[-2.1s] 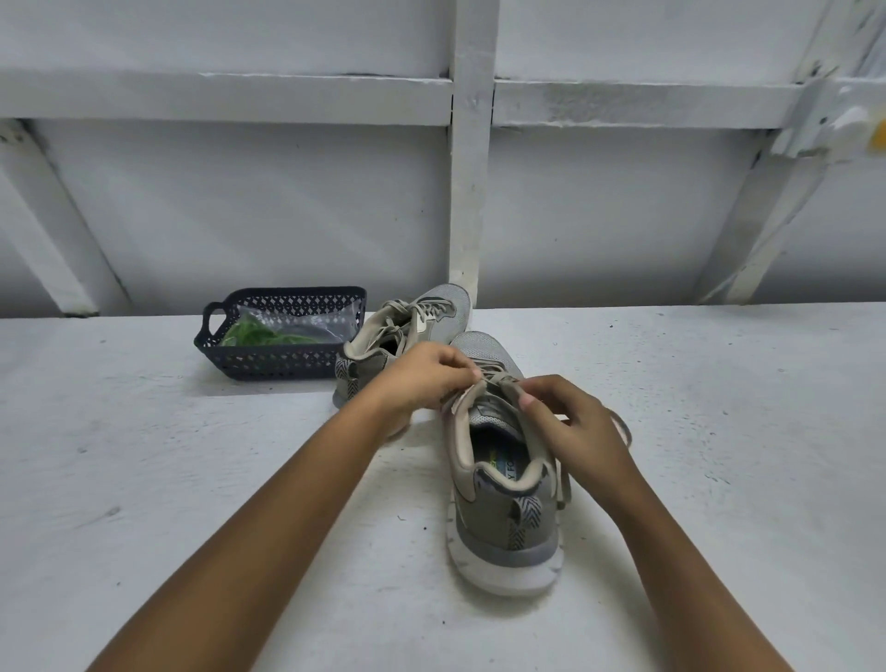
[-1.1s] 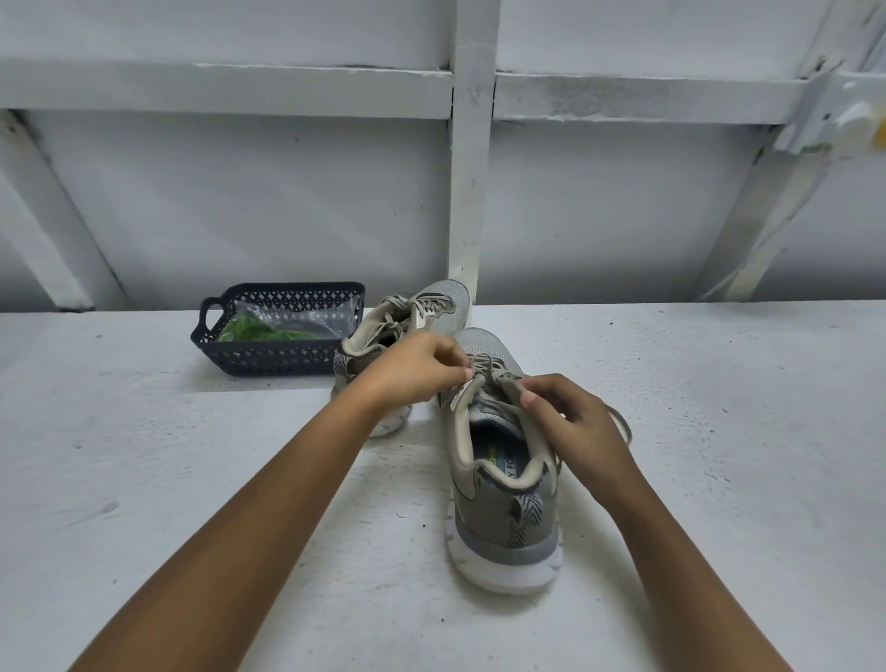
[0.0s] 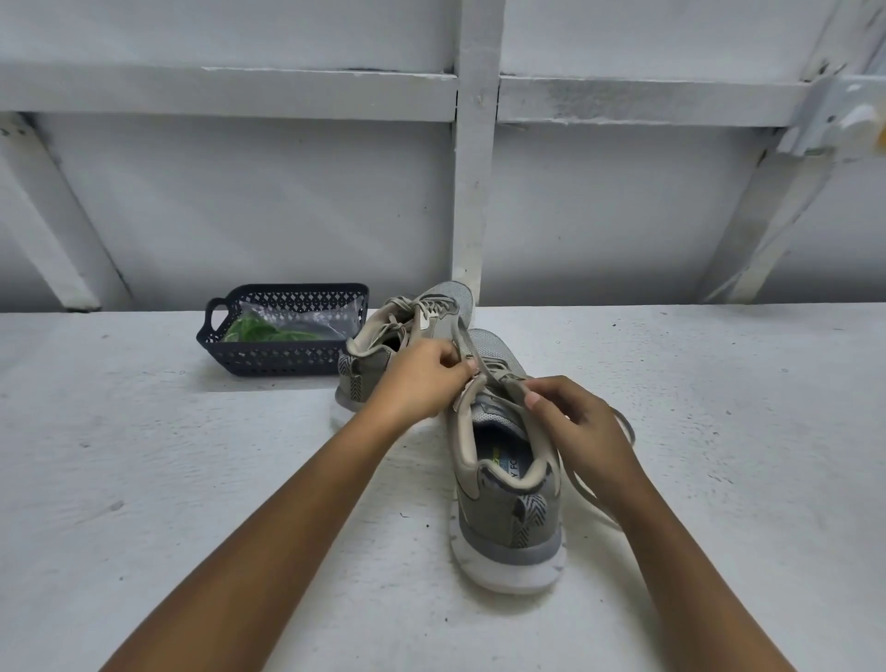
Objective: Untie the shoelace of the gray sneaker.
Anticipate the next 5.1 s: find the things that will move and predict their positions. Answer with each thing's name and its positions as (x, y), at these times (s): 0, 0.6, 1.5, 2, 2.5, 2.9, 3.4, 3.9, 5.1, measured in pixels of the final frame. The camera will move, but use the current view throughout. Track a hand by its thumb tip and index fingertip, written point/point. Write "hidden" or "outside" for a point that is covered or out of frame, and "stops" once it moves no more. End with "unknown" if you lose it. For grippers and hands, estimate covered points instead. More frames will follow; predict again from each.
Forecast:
left hand: (475, 355)/(459, 381) (462, 348)/(457, 374) (470, 357)/(462, 388) (466, 357)/(462, 386) (416, 377)/(396, 413) (448, 344)/(460, 313) (470, 367)/(470, 355) (497, 422)/(482, 419) (482, 440)/(476, 377)
right hand: (526, 393)/(513, 391) (526, 394)/(514, 391) (528, 395)/(514, 391) (527, 394)/(514, 391) (534, 383)/(516, 390) (514, 380)/(506, 373) (505, 368)/(507, 382) (512, 391)/(529, 407) (509, 359)/(510, 370)

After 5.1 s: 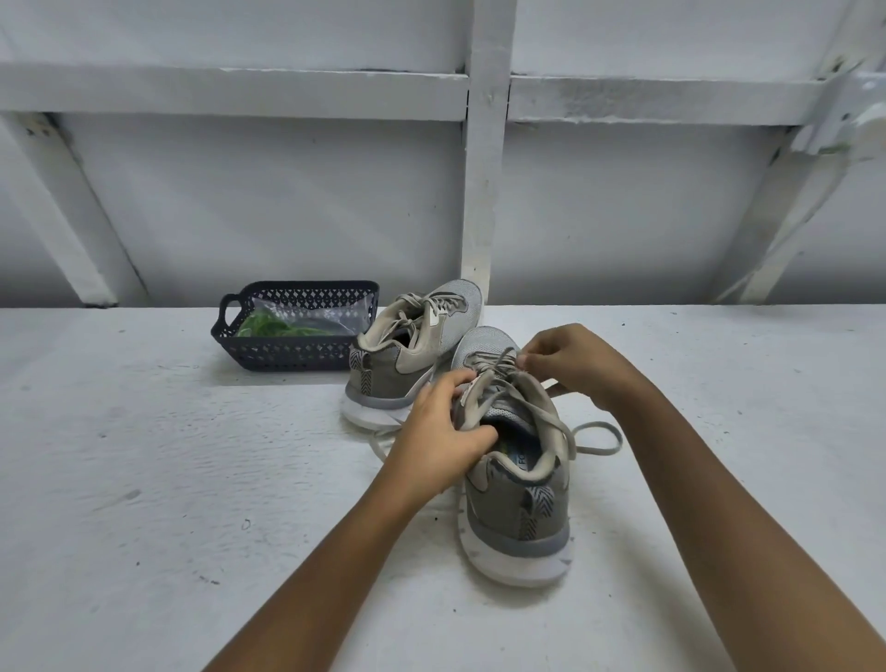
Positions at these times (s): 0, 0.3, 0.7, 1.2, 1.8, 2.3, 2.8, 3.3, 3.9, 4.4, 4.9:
left hand: (491, 434)/(485, 372) (491, 433)/(487, 373) (489, 432)/(486, 373) (489, 432)/(484, 373) (490, 431)/(484, 373) (489, 432)/(483, 373) (490, 431)/(484, 373) (490, 432)/(484, 373) (484, 369)/(484, 373) (484, 367)/(488, 376) (479, 332)/(490, 341)
right hand: (518, 356)/(519, 366) (515, 349)/(518, 374) (529, 332)/(528, 359) (525, 349)/(523, 372) (522, 365)/(520, 381) (525, 360)/(525, 377) (525, 365)/(527, 377) (537, 355)/(532, 368) (535, 361)/(529, 386) (530, 379)/(527, 389) (532, 378)/(525, 389)

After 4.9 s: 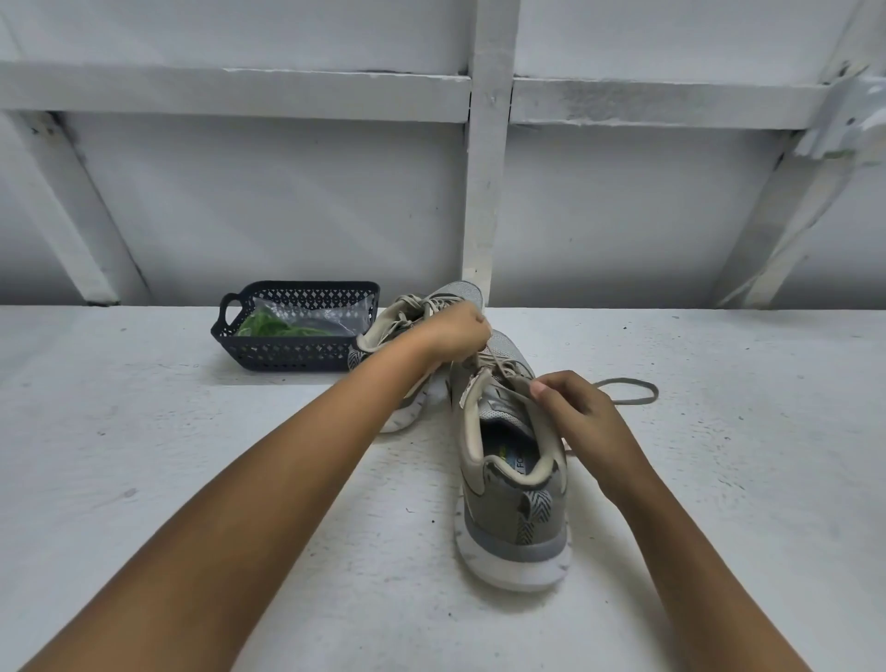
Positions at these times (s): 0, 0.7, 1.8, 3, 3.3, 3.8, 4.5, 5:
left hand: (479, 335)/(489, 344) (469, 327)/(474, 352) (468, 351)/(470, 345) (473, 359)/(478, 344) (434, 321)/(429, 315) (447, 339)/(440, 338) (464, 358)/(457, 353) (480, 385)/(479, 382)
right hand: (531, 381)/(524, 392) (531, 381)/(524, 392) (533, 381)/(525, 390) (532, 381)/(525, 392) (533, 382)/(527, 393) (532, 382)/(525, 393) (526, 363)/(527, 370) (511, 401)/(509, 412)

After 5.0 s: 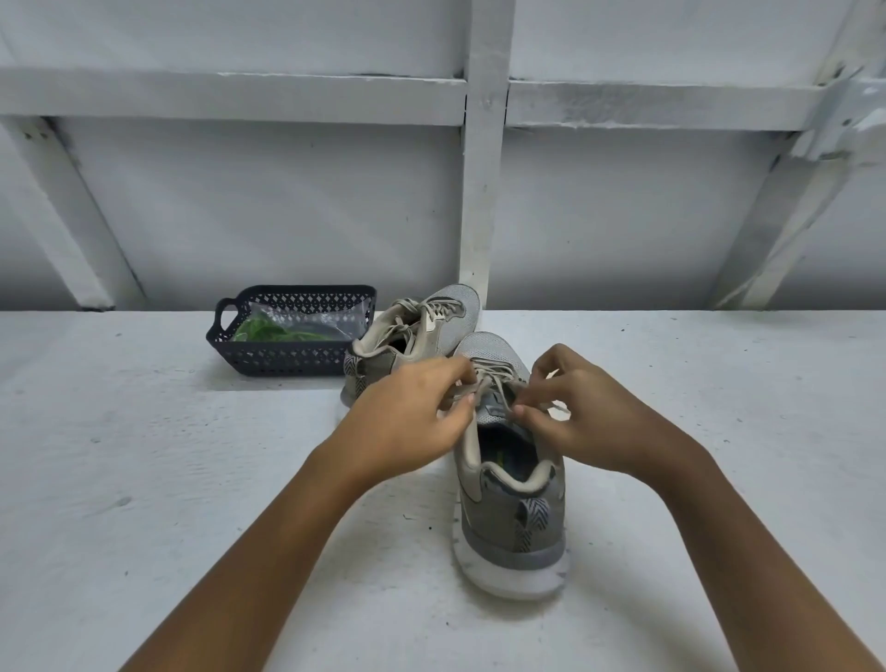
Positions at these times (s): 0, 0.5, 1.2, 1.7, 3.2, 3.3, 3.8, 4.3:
beige shoelace: (496, 378) (499, 380) (504, 384) (504, 382) (512, 372) (515, 368) (514, 379) (508, 377)
left hand: (477, 390)/(475, 387) (502, 426)/(489, 394) (493, 419)/(490, 363) (499, 421)/(489, 363) (483, 434)/(490, 369) stops
right hand: (508, 406)/(507, 416) (514, 376)/(509, 390) (515, 354)/(513, 361) (520, 374)/(515, 380) (530, 358)/(525, 375) (543, 332)/(534, 349) (542, 339)/(534, 352) (520, 358)/(523, 374)

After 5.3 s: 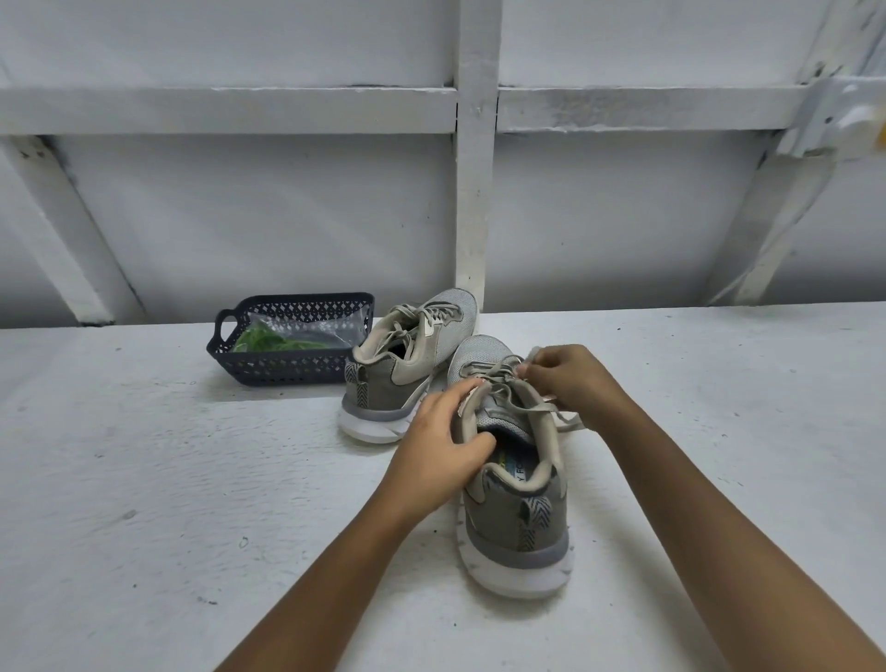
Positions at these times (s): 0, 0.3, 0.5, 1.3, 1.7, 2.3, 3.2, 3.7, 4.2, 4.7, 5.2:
beige shoelace: (509, 378) (517, 385) (502, 377) (502, 377) (501, 374) (498, 378) (487, 372) (492, 373) stops
left hand: (483, 431)/(488, 370) (490, 422)/(491, 373) (465, 373)/(469, 361) (473, 344)/(483, 354) (472, 335)/(477, 327) (469, 368)/(476, 370) (446, 329)/(445, 323) (463, 342)/(457, 347) (475, 364)/(476, 362) (470, 364)/(473, 358) (457, 352)/(469, 332)
right hand: (520, 365)/(520, 378) (553, 329)/(564, 354) (517, 356)/(522, 377) (506, 390)/(516, 387) (504, 392)/(543, 384) (505, 408)/(530, 385) (519, 401)/(524, 400) stops

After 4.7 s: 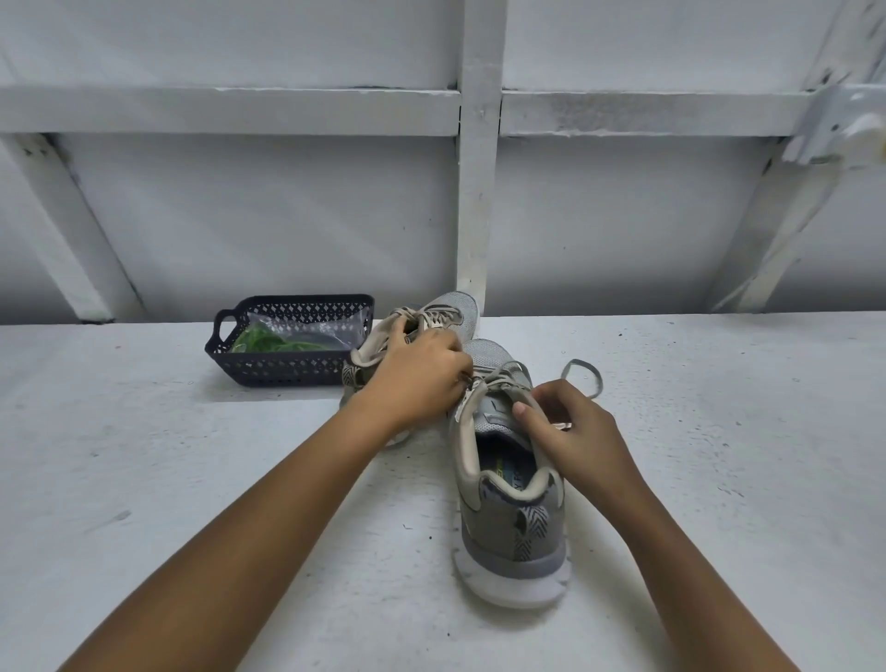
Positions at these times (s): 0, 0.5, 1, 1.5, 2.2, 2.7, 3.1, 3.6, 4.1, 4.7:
left hand: (469, 369)/(472, 363) (456, 356)/(469, 336) (422, 324)/(416, 315) (446, 350)/(441, 349) (441, 341)/(435, 337) (464, 373)/(460, 361) (467, 353)/(466, 357) (489, 435)/(508, 440) (477, 415)/(488, 376) (472, 415)/(489, 380)
right hand: (516, 405)/(523, 406) (516, 404)/(524, 408) (521, 406)/(524, 407) (519, 405)/(523, 406) (517, 405)/(522, 409) (515, 367)/(508, 351) (508, 363)/(517, 375) (527, 370)/(501, 381) (512, 376)/(507, 379) (511, 364)/(516, 382)

